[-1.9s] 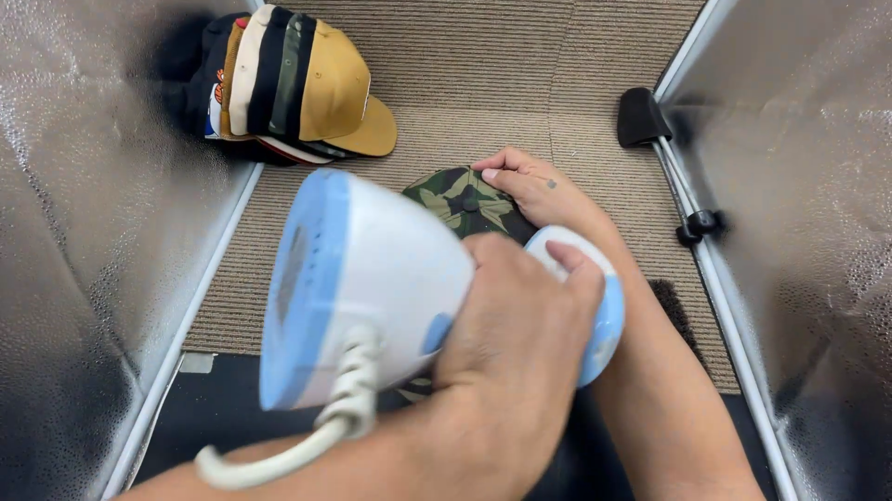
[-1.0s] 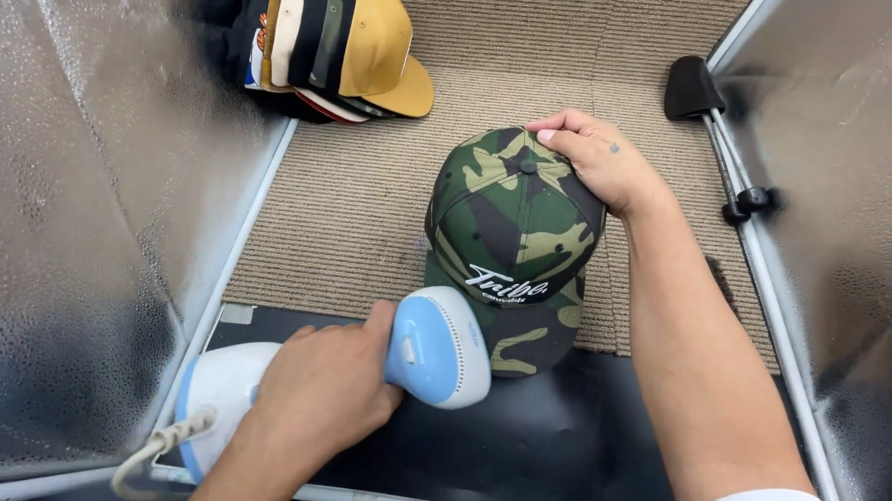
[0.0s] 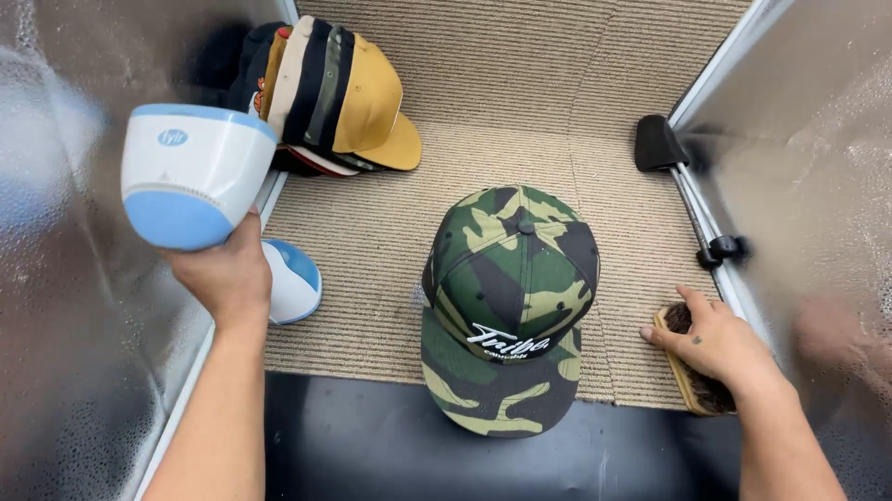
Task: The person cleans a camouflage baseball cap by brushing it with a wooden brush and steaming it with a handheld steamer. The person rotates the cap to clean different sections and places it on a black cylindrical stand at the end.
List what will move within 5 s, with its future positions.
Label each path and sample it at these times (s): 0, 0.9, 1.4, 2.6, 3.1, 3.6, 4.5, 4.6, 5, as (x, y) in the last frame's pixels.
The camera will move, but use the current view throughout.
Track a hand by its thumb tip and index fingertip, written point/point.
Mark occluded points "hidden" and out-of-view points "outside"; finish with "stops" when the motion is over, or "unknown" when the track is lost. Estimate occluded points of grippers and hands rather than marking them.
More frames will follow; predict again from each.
camouflage baseball cap: (507, 306) (507, 306) (504, 330) stops
wooden bristle brush: (694, 362) (683, 295) (609, 234) (578, 197) hidden hidden (572, 241) (620, 263) (587, 237)
left hand: (249, 206)/(185, 212) (468, 387)/(455, 363) (465, 415)/(448, 388) (470, 412)/(455, 386) (470, 411)/(454, 387) (469, 410)/(447, 382) (470, 415)/(450, 385) stops
right hand: (644, 330)/(679, 286) (709, 331)/(697, 256) (606, 273)/(596, 225) (586, 215)/(585, 190) (563, 209)/(555, 211) (565, 216)/(550, 221) (588, 285)/(581, 241) (615, 283)/(613, 249) (614, 277)/(604, 231)

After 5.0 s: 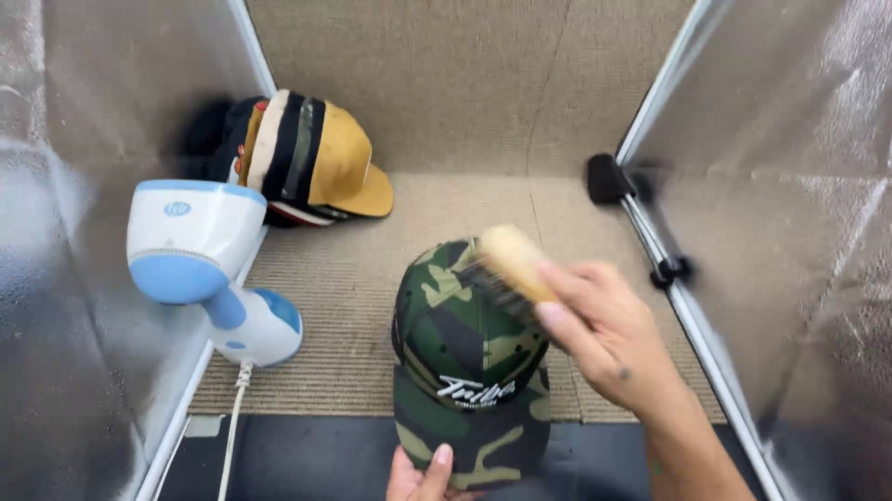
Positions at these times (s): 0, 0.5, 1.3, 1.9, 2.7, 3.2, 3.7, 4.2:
camouflage baseball cap: (470, 362) (471, 359) (469, 375) (465, 360) (464, 381) (467, 358) (471, 367) (465, 371)
wooden bristle brush: (513, 271) (559, 235) (454, 250) (426, 232) (507, 256) (387, 311) (407, 300) (464, 246)
right hand: (553, 304)/(545, 264) (533, 277)/(574, 222) (480, 389)/(476, 355) stops

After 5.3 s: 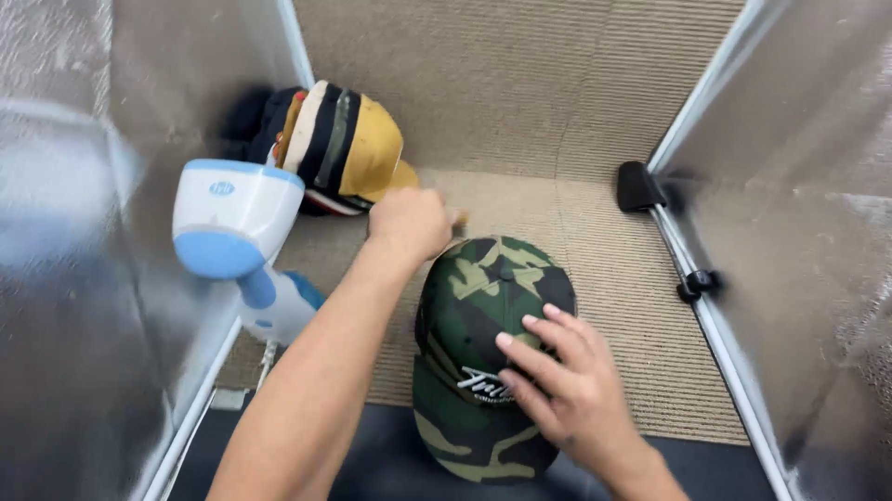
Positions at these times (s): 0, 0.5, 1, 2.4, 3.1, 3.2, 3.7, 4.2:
wooden bristle brush: (454, 223) (499, 278) (537, 246) (439, 428) (608, 402) (644, 386) (634, 377) (620, 327)
left hand: (457, 224)/(437, 222) (418, 378)/(371, 340) (450, 424)/(445, 402) (464, 482)/(454, 465) (450, 462)/(467, 452) (452, 463)/(468, 454) (466, 467)/(470, 455) (470, 467)/(472, 448)
right hand: (511, 376)/(509, 337) (501, 325)/(490, 285) (552, 248)/(549, 241) (451, 467)/(444, 426) (619, 445)/(614, 401) (650, 434)/(656, 394) (642, 411)/(651, 362) (590, 372)/(630, 338)

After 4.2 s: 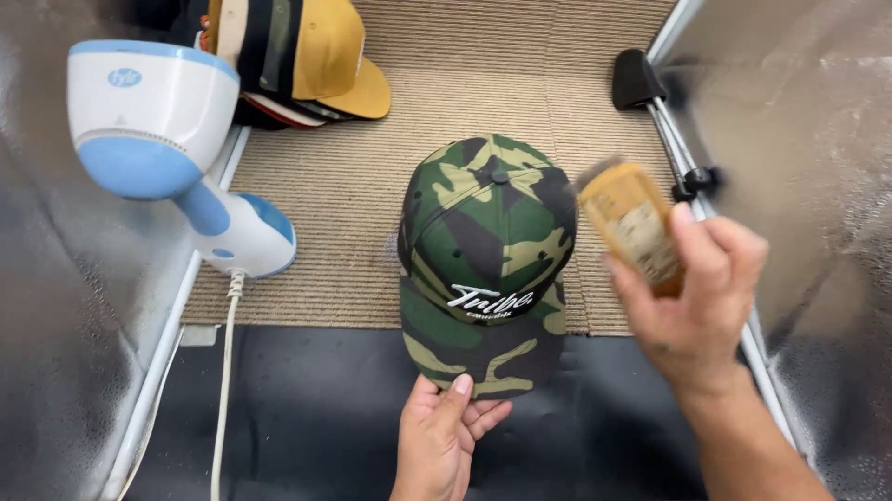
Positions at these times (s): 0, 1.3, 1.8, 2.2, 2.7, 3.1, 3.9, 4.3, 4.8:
camouflage baseball cap: (486, 264) (491, 265) (486, 261) (489, 272) (490, 262) (477, 240) (490, 263) (495, 270) (495, 270)
wooden bristle brush: (631, 227) (549, 335) (539, 311) (649, 243) (552, 397) (685, 305) (352, 298) (583, 358) (678, 285)
left hand: (464, 378)/(465, 360) (465, 382)/(468, 360) (465, 379)/(462, 354) (463, 376)/(460, 356) (553, 421)/(469, 338) (579, 279)/(566, 204) (380, 306)/(342, 279) (530, 374)/(531, 314) (402, 241)/(377, 213)
right hand: (593, 277)/(643, 237) (578, 354)/(584, 324) (538, 335)/(556, 279) (616, 250)/(617, 216) (515, 408)/(578, 356) (597, 219)/(579, 185) (569, 179)/(557, 169) (553, 392)/(569, 271) (651, 292)/(682, 241)

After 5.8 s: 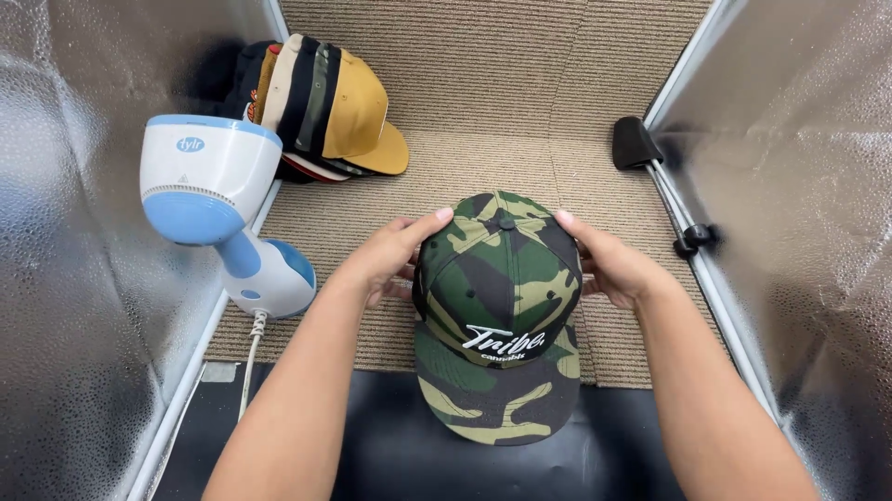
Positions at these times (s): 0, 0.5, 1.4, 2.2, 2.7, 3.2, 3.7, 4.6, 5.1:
camouflage baseball cap: (498, 315) (501, 300) (509, 302) (495, 237) (504, 224) (497, 400) outside outside outside
left hand: (453, 212)/(427, 226) (462, 215)/(432, 187) (453, 234)/(412, 227) (447, 173)/(417, 181) (456, 181)/(429, 176) (474, 353)/(446, 300) (502, 396)/(496, 370) (437, 392)/(439, 384) (411, 371)/(409, 360)
right hand: (554, 213)/(544, 237) (541, 222)/(542, 193) (529, 219)/(539, 203) (519, 188)/(529, 173) (540, 178)/(551, 159) (539, 288)/(523, 298) (536, 332)/(522, 309) (572, 423)/(543, 396) (630, 460)/(553, 424)

